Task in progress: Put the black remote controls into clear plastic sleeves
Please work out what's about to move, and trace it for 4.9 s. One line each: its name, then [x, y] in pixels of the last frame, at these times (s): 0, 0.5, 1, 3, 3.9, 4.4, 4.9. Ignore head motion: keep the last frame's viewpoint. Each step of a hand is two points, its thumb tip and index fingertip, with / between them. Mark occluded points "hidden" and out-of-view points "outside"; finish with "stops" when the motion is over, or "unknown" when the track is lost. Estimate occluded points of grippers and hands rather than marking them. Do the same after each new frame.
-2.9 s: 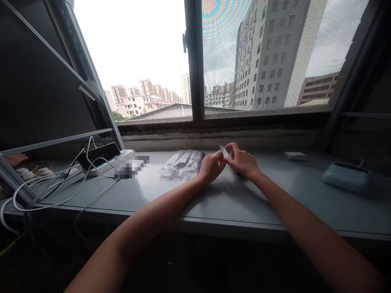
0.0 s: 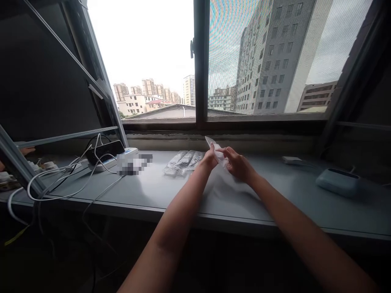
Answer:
clear plastic sleeve: [216, 151] [218, 150] [207, 150] [182, 152] [186, 149] [189, 148] [192, 148]
black remote control: hidden hidden [238, 173] [216, 162] [214, 158] [214, 156] [210, 159]
left hand: [210, 141]/[223, 146] [212, 140]/[222, 145] [199, 141]/[208, 141] [170, 151]/[180, 145] [178, 143]/[187, 143] unknown
right hand: [231, 162]/[217, 152] [231, 161]/[219, 151] [227, 154]/[225, 148] [224, 167]/[217, 160] [217, 166]/[215, 157] [217, 163]/[215, 153] [222, 157]/[219, 151]

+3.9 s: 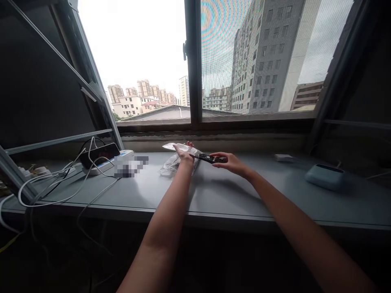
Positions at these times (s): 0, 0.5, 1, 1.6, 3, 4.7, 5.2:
clear plastic sleeve: [181, 150] [184, 149] [187, 148] [194, 147] [204, 152] [209, 163] [204, 168]
black remote control: [209, 158] [209, 156] [206, 159] [208, 159] [207, 155] [209, 164] [204, 168]
right hand: [212, 165]/[210, 156] [212, 163]/[210, 153] [216, 157]/[214, 150] [219, 160]/[217, 155] [214, 160]/[211, 151] [212, 171]/[206, 158] [218, 179]/[206, 170]

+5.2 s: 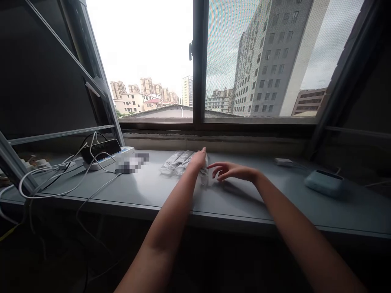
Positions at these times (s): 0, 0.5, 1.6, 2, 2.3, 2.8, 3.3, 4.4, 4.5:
clear plastic sleeve: [205, 168] [199, 164] [199, 164] [199, 164] [199, 164] [202, 164] [208, 171] [213, 162] [213, 161]
black remote control: [205, 168] [199, 164] [199, 164] [199, 164] [199, 164] [202, 164] [208, 171] [213, 162] [213, 161]
left hand: [206, 159]/[208, 152] [223, 161]/[223, 162] [225, 169]/[224, 167] [213, 158]/[213, 156] [206, 160]/[204, 158] [208, 160]/[207, 159] [216, 162]/[208, 160] unknown
right hand: [219, 180]/[207, 170] [227, 168]/[223, 168] [235, 166]/[225, 167] [235, 167]/[226, 167] [235, 167]/[226, 168] [232, 167]/[225, 168] [232, 165]/[224, 168] [228, 163]/[228, 164] [229, 161]/[228, 162]

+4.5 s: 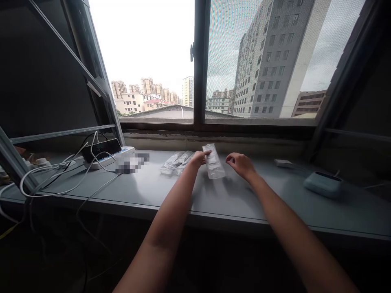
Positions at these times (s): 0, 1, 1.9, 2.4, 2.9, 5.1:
clear plastic sleeve: [213, 161] [207, 156] [208, 155] [210, 155] [211, 155] [210, 162]
black remote control: [213, 162] [207, 157] [210, 156] [211, 156] [213, 156] [245, 144]
left hand: [212, 151]/[210, 154] [200, 150]/[199, 151] [205, 147]/[204, 150] unknown
right hand: [228, 161]/[228, 162] [218, 158]/[216, 160] [222, 158]/[213, 156] [222, 157]/[214, 157] [220, 158]/[215, 158] [251, 140]/[254, 141]

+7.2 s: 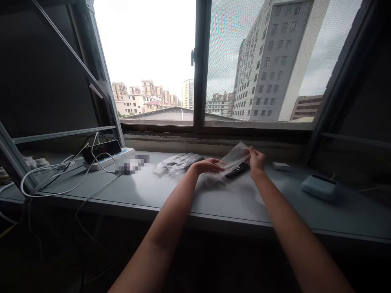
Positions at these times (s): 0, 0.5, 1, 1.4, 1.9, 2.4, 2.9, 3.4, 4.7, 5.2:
clear plastic sleeve: [231, 160] [210, 165] [212, 167] [217, 172] stops
black remote control: [237, 170] [234, 172] [228, 171] stops
clear plastic sleeve: [188, 164] [188, 164] [188, 164] [188, 164] [188, 164] [196, 167] [199, 171] [205, 158] [208, 156] [207, 156]
black remote control: [189, 164] [189, 164] [189, 164] [189, 164] [189, 164] [198, 166] [200, 169] [206, 158] stops
left hand: [226, 170]/[228, 167] [212, 164]/[207, 156] [222, 170]/[221, 166] [225, 165]/[221, 161] [200, 164]/[198, 154] [199, 161]/[200, 158] [203, 165]/[198, 160] [199, 151]/[197, 153] [197, 152]/[197, 153] unknown
right hand: [251, 144]/[243, 150] [228, 162]/[229, 160] [223, 170]/[223, 159] [224, 166]/[227, 161] [226, 163]/[228, 160] [225, 163]/[226, 162] [223, 164]/[225, 163] [221, 162]/[222, 161] [220, 157]/[221, 158] [216, 161]/[215, 159]

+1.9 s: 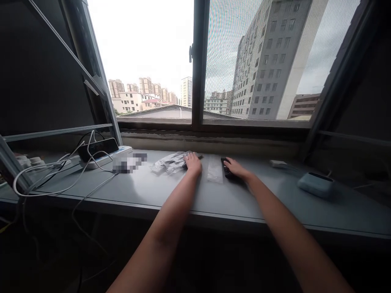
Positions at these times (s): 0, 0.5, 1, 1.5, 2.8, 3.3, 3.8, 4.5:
clear plastic sleeve: [187, 163] [194, 165] [197, 169] [203, 156] [206, 154] [205, 154] [204, 153] [208, 152]
black remote control: [188, 163] [195, 164] [197, 167] [203, 156] [206, 154] [204, 154] [204, 154] [210, 153]
left hand: [199, 162]/[197, 152] [197, 159]/[198, 156] [202, 163]/[197, 159] [197, 149]/[195, 152] [195, 150]/[195, 152] unknown
right hand: [224, 160]/[226, 158] [223, 161]/[224, 160] [221, 162]/[223, 161] [220, 160]/[221, 159] [218, 155]/[219, 156] [214, 159]/[214, 157] [217, 157]/[215, 160] [219, 158]/[212, 156]

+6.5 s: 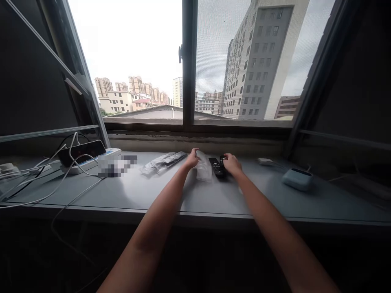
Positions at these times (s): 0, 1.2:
left hand: [200, 162]/[199, 150] [203, 167]/[200, 158]
right hand: [226, 160]/[224, 156] [216, 164]/[218, 161]

